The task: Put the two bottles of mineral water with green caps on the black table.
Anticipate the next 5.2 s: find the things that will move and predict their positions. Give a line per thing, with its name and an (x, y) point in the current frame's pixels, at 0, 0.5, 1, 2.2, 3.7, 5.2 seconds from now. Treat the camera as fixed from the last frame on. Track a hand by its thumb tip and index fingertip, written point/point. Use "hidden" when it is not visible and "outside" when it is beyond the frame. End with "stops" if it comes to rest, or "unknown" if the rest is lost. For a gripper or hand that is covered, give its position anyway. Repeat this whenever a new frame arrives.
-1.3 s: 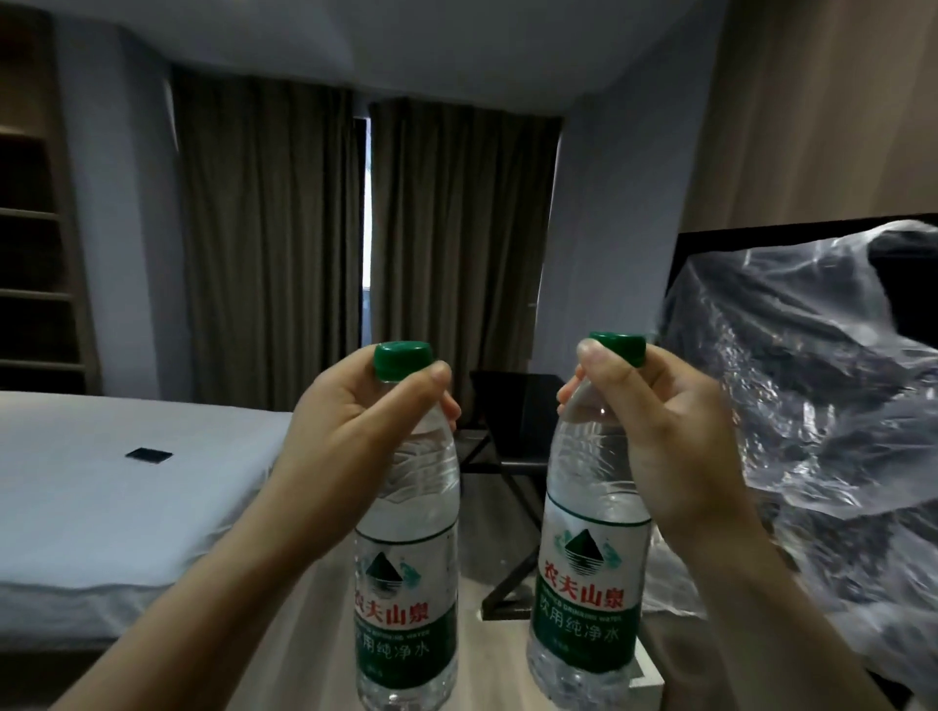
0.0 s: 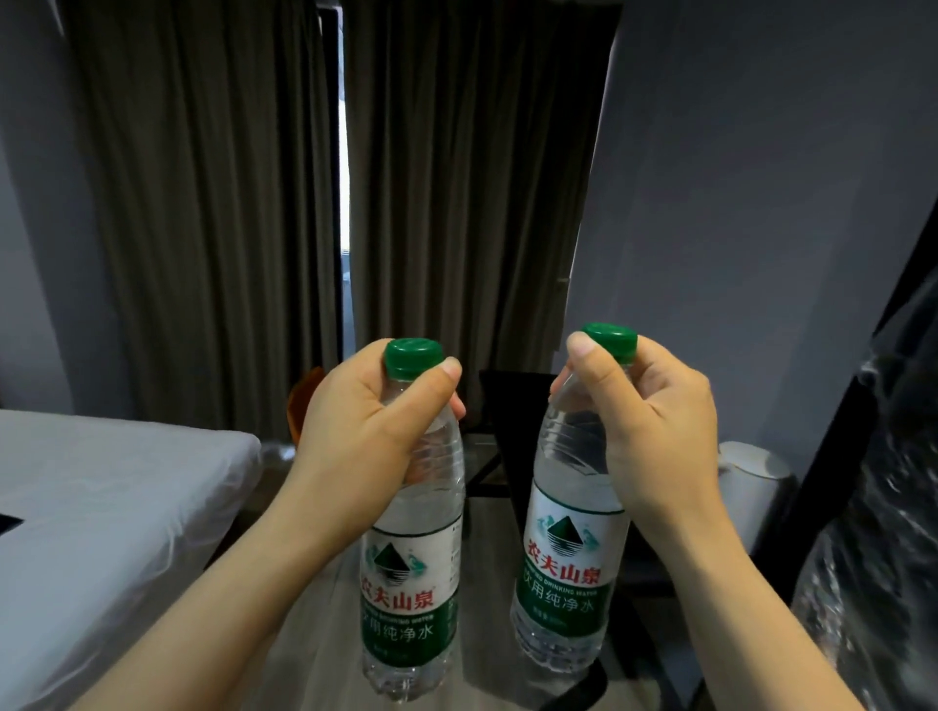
green-capped water bottle: (412, 528) (356, 395) (376, 369) (451, 336) (527, 352) (558, 371)
green-capped water bottle: (577, 506) (451, 408) (448, 377) (481, 340) (543, 349) (571, 367)
left hand: (451, 358)/(457, 400) (366, 301)/(374, 321) (392, 307)/(390, 319) (463, 300)/(461, 308) (536, 332)/(534, 331) (565, 352)/(566, 353)
right hand: (578, 337)/(564, 379) (443, 310)/(440, 331) (442, 312)/(440, 324) (481, 304)/(481, 307) (542, 330)/(546, 328) (571, 351)/(573, 347)

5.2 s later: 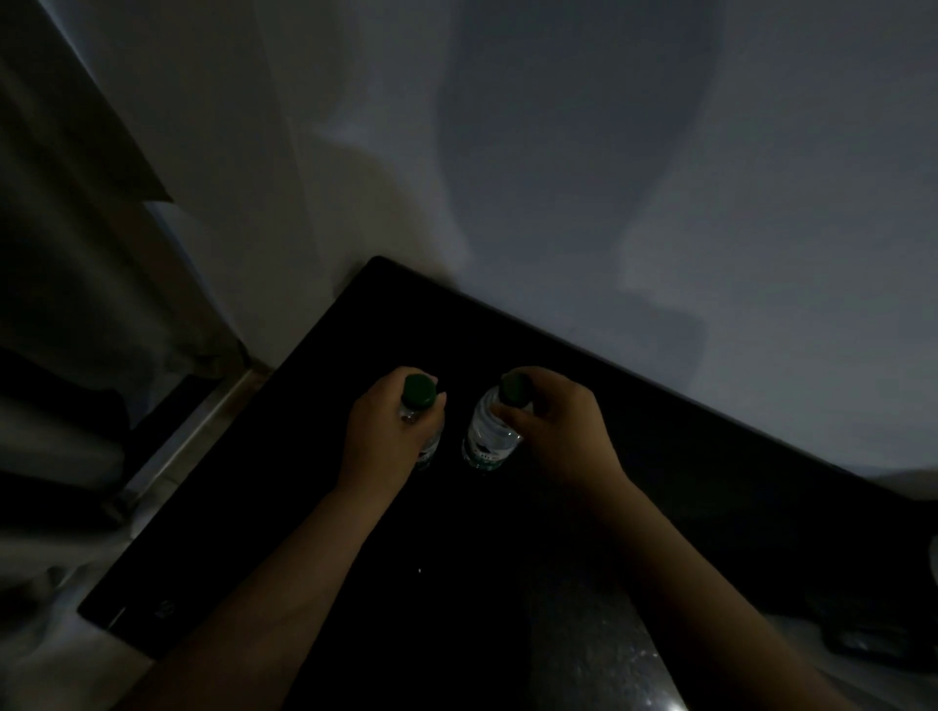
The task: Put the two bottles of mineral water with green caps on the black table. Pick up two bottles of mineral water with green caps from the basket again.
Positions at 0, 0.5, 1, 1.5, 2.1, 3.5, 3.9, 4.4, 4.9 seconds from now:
left hand: (440, 391)/(432, 380) (441, 393)/(432, 381) (444, 400)/(429, 391) (557, 584)/(558, 526) outside unknown
right hand: (492, 403)/(498, 387) (484, 402)/(486, 375) (537, 488)/(543, 456) (610, 625)/(613, 580) outside unknown

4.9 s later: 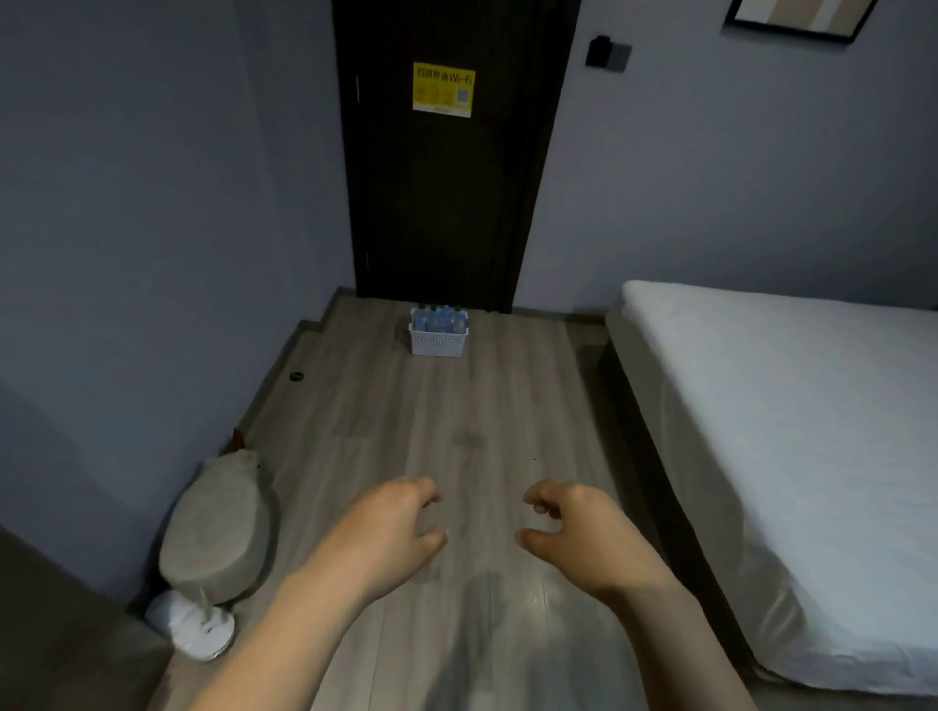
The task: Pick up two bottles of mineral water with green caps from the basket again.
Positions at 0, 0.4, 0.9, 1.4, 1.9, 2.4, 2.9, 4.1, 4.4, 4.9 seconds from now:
left hand: (453, 520)/(447, 484) (458, 365)/(454, 352) (469, 282)/(463, 276) (445, 223)/(441, 221) (437, 200)/(435, 198) (450, 182)/(447, 183) (441, 212)/(439, 215) (436, 308)/(434, 305) stops
right hand: (518, 530)/(522, 488) (504, 373)/(506, 356) (506, 287)/(506, 277) (474, 234)/(476, 229) (466, 210)/(467, 206) (476, 189)/(476, 187) (470, 220)/(471, 218) (455, 310)/(458, 306) stops

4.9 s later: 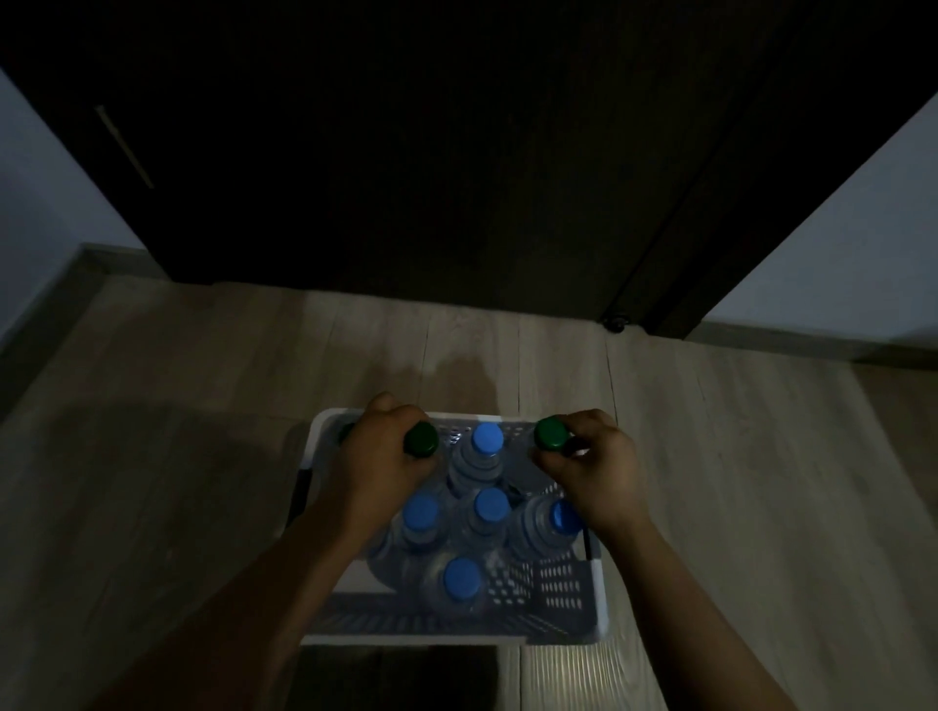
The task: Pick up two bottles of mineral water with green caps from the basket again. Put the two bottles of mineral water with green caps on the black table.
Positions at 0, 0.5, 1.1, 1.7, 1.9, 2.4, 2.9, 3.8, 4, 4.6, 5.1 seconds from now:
green-capped water bottle: (422, 463) (426, 345) hidden hidden hidden hidden hidden hidden hidden hidden hidden
green-capped water bottle: (536, 459) (663, 336) hidden hidden hidden hidden hidden hidden hidden hidden hidden
left hand: (431, 453)/(426, 436) (442, 290)/(429, 233) unknown
right hand: (538, 453)/(546, 433) (732, 259)/(760, 194) unknown

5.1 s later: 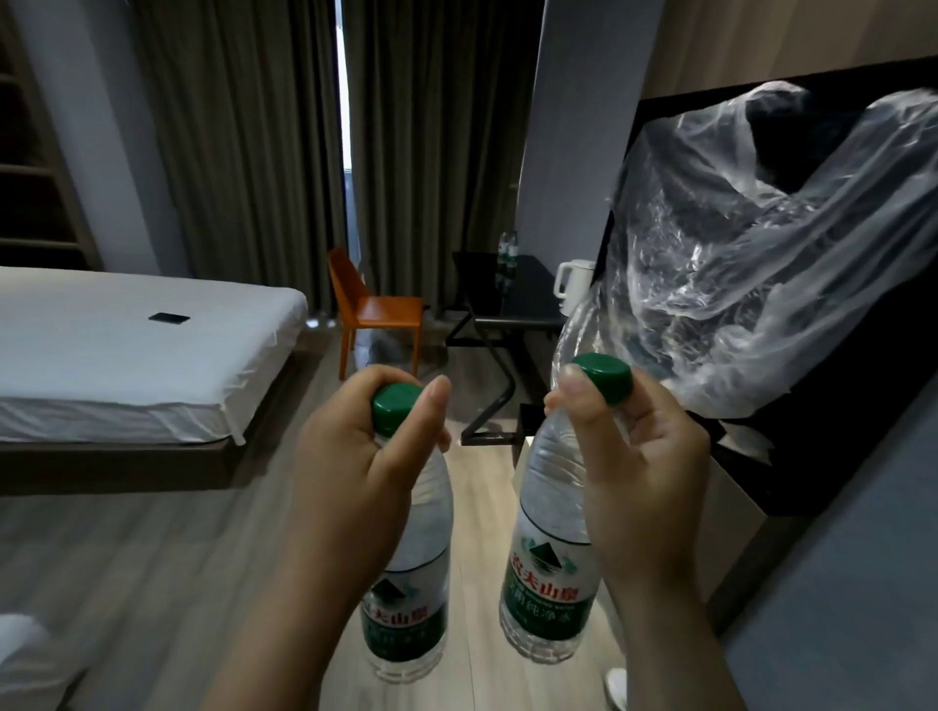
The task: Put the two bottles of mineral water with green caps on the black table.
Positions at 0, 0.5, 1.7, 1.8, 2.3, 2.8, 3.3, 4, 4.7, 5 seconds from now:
green-capped water bottle: (407, 538) (346, 306) (399, 221) (396, 215) (400, 202) (426, 195) (429, 194) (438, 194) (472, 195) (484, 207)
green-capped water bottle: (561, 517) (423, 307) (432, 218) (428, 213) (425, 199) (449, 194) (447, 192) (455, 194) (486, 193) (494, 202)
left hand: (439, 383)/(443, 418) (367, 228)/(374, 258) (407, 189)/(408, 202) (405, 183)/(406, 197) (409, 178)/(409, 188) (434, 175)/(433, 184) (437, 178)/(436, 184) (448, 181)/(447, 186) (481, 182)/(480, 188) (495, 196)/(493, 203)
right hand: (581, 376)/(559, 386) (436, 233)/(434, 244) (435, 187)/(433, 194) (431, 183)/(429, 190) (429, 176)/(429, 181) (451, 175)/(450, 178) (451, 176)/(451, 179) (461, 180)/(460, 182) (491, 183)/(491, 184) (501, 195)/(501, 194)

